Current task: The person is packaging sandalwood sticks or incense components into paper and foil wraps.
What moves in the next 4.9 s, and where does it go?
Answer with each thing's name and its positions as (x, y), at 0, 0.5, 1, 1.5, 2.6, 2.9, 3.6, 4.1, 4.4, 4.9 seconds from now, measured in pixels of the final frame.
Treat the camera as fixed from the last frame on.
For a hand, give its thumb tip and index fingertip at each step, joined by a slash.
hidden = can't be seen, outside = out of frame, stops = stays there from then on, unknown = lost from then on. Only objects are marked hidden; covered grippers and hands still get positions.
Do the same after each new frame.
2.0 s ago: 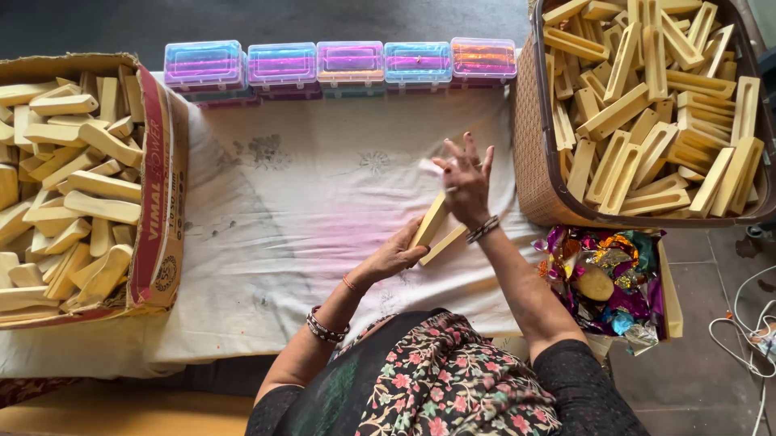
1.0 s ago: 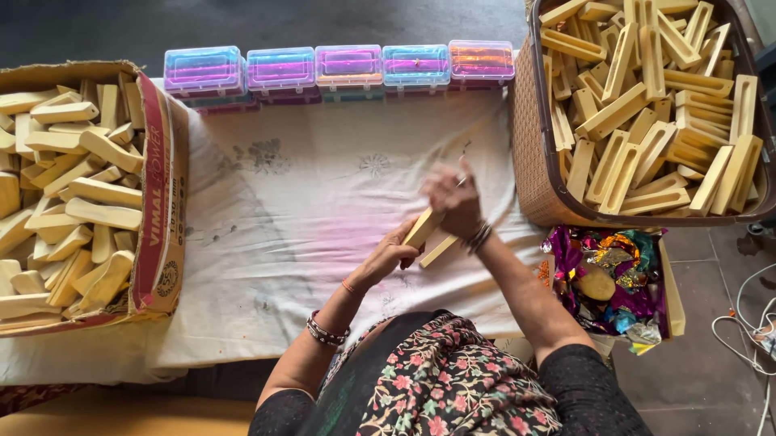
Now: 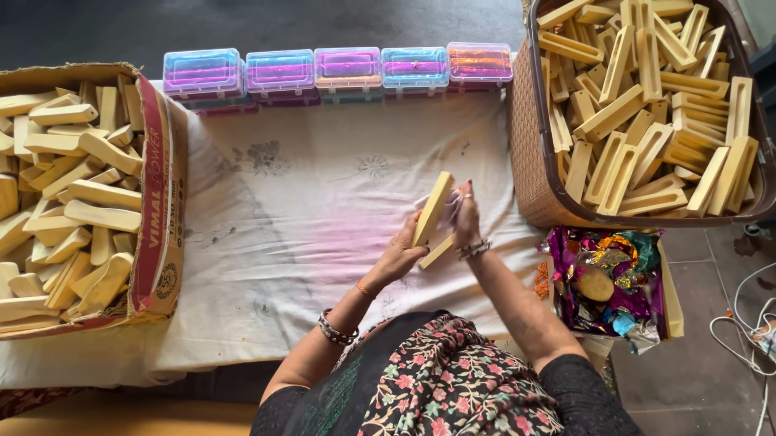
pale wooden stick with end holes: (433, 211) (411, 220) (426, 237) (437, 203) (429, 227) (431, 231) (425, 226) stops
small white-pink cloth: (452, 208) (426, 233) (424, 230) (421, 226) hidden hidden (433, 189) (448, 193) stops
left hand: (426, 249)/(422, 207) (404, 201)/(402, 201) (419, 237)/(418, 255) (411, 219)/(418, 232) (431, 242)/(429, 229) (433, 254)/(429, 223) (425, 244)/(422, 220) (416, 231)/(424, 239) (414, 232)/(421, 241) (414, 230)/(427, 230)
right hand: (469, 181)/(443, 187) (416, 239)/(417, 213) (426, 256)/(428, 227) (413, 220)/(416, 209) (435, 191)/(427, 194) (432, 199)/(428, 201) (425, 198)/(426, 194) (445, 186)/(438, 188) (451, 199)/(439, 196) (443, 200)/(433, 189)

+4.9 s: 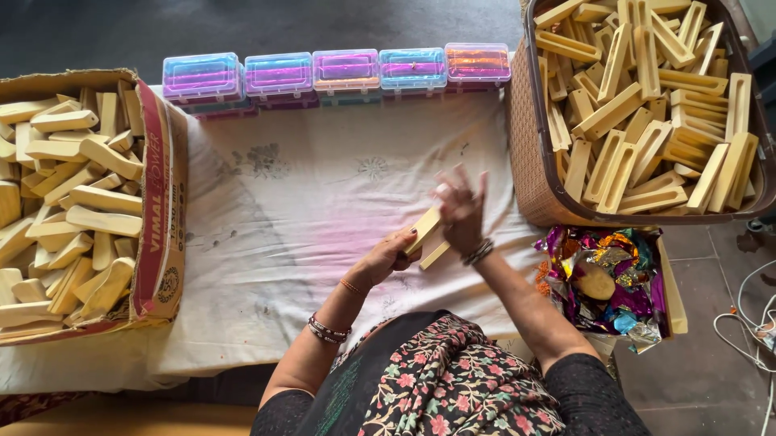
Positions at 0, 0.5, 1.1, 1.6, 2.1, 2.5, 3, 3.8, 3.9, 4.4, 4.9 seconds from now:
pale wooden stick with end holes: (424, 226) (432, 216) (435, 216) (418, 224) (415, 226) (422, 242) (423, 235) (440, 207) (442, 208) (445, 208) (430, 217)
small white-pink cloth: (443, 191) (451, 199) (460, 206) (428, 234) (457, 218) (431, 229) (440, 215) (401, 220) (401, 242) (417, 215) (452, 178)
left hand: (412, 231)/(426, 231) (415, 237)/(415, 239) (416, 236)/(427, 227) (422, 237)/(413, 201) (399, 244)/(387, 239) (424, 259)/(418, 240) (423, 257)/(411, 243) (419, 244)/(423, 226) (416, 241)/(423, 228) (414, 232)/(424, 227) (412, 227)/(420, 220)
right hand: (441, 202)/(431, 190) (419, 214)/(408, 208) (459, 184)/(452, 195) (417, 236)/(428, 224) (438, 227)/(451, 220) (430, 223)/(435, 218) (435, 208)/(442, 213) (403, 239)/(397, 224) (403, 242)/(392, 228) (416, 228)/(405, 217) (444, 186)/(436, 190)

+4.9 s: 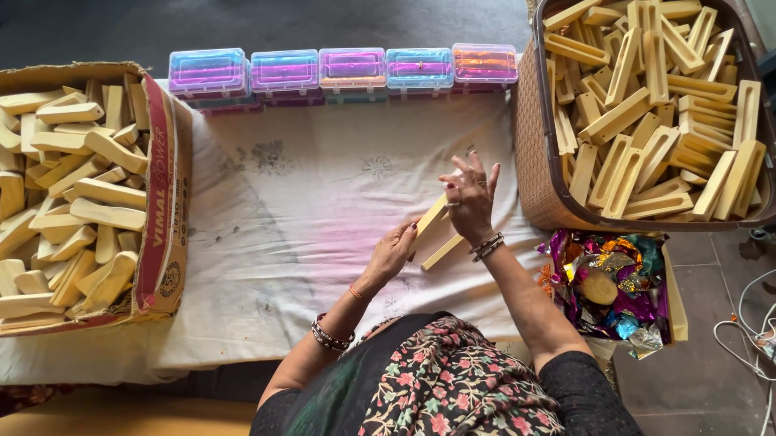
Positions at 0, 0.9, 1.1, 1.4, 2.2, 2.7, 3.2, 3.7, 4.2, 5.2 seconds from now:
pale wooden stick with end holes: (432, 217) (431, 222) (431, 223) (408, 219) (436, 211) (432, 210) (431, 209) (432, 216) (427, 222) (433, 218)
small white-pink cloth: (453, 178) (474, 187) (478, 188) (476, 233) (425, 223) (442, 198) (431, 215) (459, 211) (450, 200) (463, 198)
left hand: (413, 227)/(421, 220) (409, 227)/(422, 233) (410, 229)/(420, 232) (388, 222)/(399, 236) (413, 223)/(422, 221) (418, 232)/(428, 219) (406, 221)/(422, 216) (416, 231)/(425, 222) (408, 225)/(416, 240) (413, 228)/(425, 231)
right hand: (446, 185)/(437, 189) (463, 176)/(468, 192) (473, 178)/(478, 177) (472, 229)/(480, 219) (425, 229)/(426, 218) (439, 207)/(443, 193) (440, 211)/(438, 201) (459, 206)/(458, 192) (446, 208)/(444, 195) (467, 192)/(465, 180)

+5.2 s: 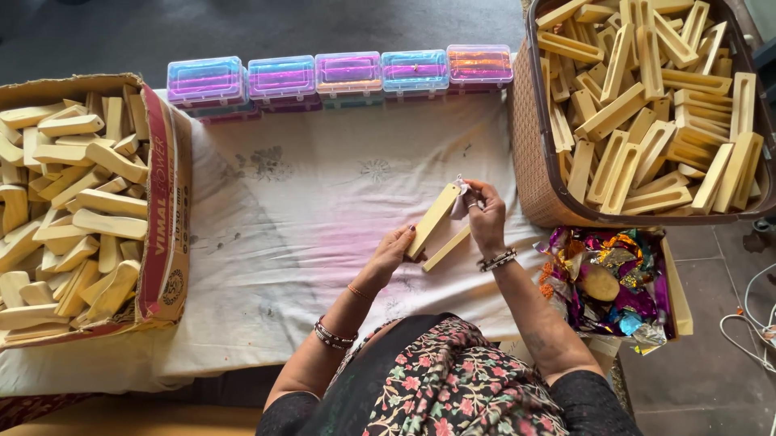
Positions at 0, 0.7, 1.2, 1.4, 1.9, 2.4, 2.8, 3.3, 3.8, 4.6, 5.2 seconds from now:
pale wooden stick with end holes: (433, 219) (424, 219) (422, 206) (423, 208) (425, 220) (428, 222) (422, 222) (419, 228) (387, 216) (381, 222) (381, 222)
pale wooden stick: (424, 226) (424, 226) (424, 226) (424, 226) (424, 226) (424, 226) (424, 226) (424, 226) (424, 226) (440, 222) (446, 228)
small white-pink cloth: (462, 199) (441, 204) (432, 205) (425, 215) (446, 196) (447, 195) (429, 204) (449, 204) (498, 239) (467, 223) (435, 229)
left hand: (413, 229)/(426, 232) (406, 225)/(421, 224) (403, 217)/(415, 216) (405, 222)/(412, 231) (406, 228)/(419, 226) (413, 229)/(425, 235) (405, 225)/(415, 234) (409, 232)/(417, 232) (378, 223)/(375, 224) (423, 229)/(424, 236) (430, 240)/(425, 229)
right hand: (466, 192)/(464, 181) (441, 205)/(441, 194) (428, 205)/(428, 197) (425, 215)/(423, 207) (449, 198)/(445, 185) (449, 194)/(447, 182) (423, 228)/(416, 209) (446, 220)/(439, 204) (480, 251)/(481, 232) (467, 224)/(462, 213) (438, 226)/(433, 217)

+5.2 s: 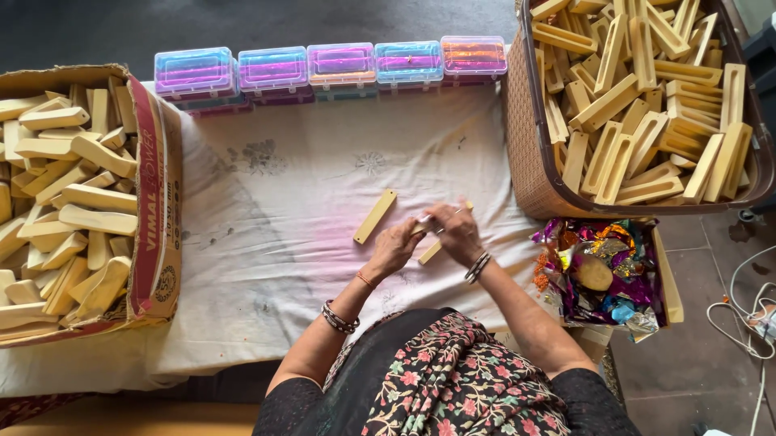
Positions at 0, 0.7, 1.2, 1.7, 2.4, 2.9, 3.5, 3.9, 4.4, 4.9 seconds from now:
pale wooden stick: (439, 219) (422, 212) (431, 210) (432, 202) (443, 238) (445, 206) (430, 217) (419, 229) (398, 213) (388, 215)
small white-pink cloth: (428, 222) (450, 193) (446, 198) (453, 217) (463, 233) (413, 211) (456, 189) (442, 199) (486, 224) (482, 241)
left hand: (423, 233)/(418, 222) (397, 213)/(411, 219) (403, 215)/(410, 225) (401, 212)/(418, 207) (421, 245)/(424, 228) (422, 230)/(423, 225) (420, 227)/(424, 223) (423, 249)/(425, 238) (395, 228)/(392, 232) (383, 232)/(367, 212)
right hand: (431, 219)/(426, 209) (441, 210)/(429, 200) (425, 218)/(423, 207) (462, 202)/(454, 198) (452, 233)/(448, 234) (418, 233)/(407, 219) (459, 191)/(455, 186) (441, 213)/(432, 202) (490, 225)/(487, 218) (479, 238)/(482, 234)

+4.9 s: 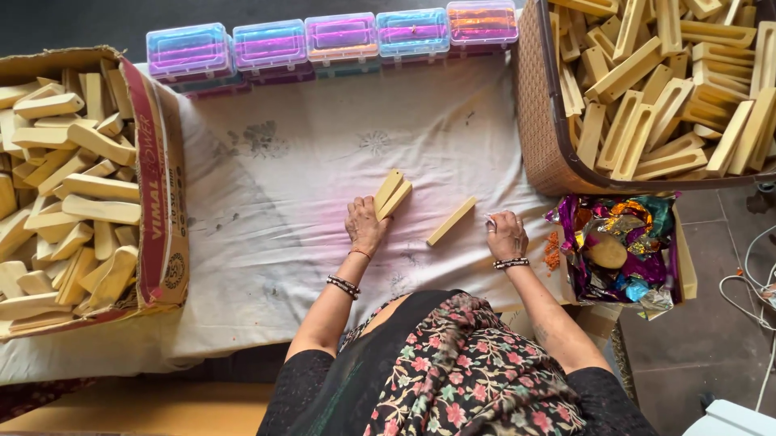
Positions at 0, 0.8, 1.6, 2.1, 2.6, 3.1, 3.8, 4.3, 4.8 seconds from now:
pale wooden stick with end holes: (386, 191) (429, 200) (423, 207) (400, 194) (386, 194) (380, 200) stops
pale wooden stick: (394, 201) (437, 204) (433, 213) (405, 202) (391, 199) (383, 205) stops
pale wooden stick: (451, 220) (451, 220) (451, 220) (451, 220) (451, 220) (451, 220) (451, 220) (451, 223) (422, 231)
flat pale wooden stick with hole: (590, 134) (590, 134) (590, 134) (590, 134) (590, 134) (590, 134) (590, 123) (505, 153) (456, 198)
left hand: (389, 217)/(372, 198) (433, 226)/(418, 211) (418, 211)/(431, 213) (394, 218)/(387, 200) (379, 213)/(374, 195) (376, 220)/(360, 194) (410, 219)/(403, 205) (424, 234)/(424, 225) (406, 247)/(402, 232)
right hand: (488, 221)/(491, 216) (433, 208)/(431, 205) (433, 213)/(431, 200) (442, 215)/(443, 208) (459, 214)/(459, 212) (487, 189)/(484, 186) (577, 141)/(603, 125) (511, 167)/(520, 162) (467, 207)/(474, 194)

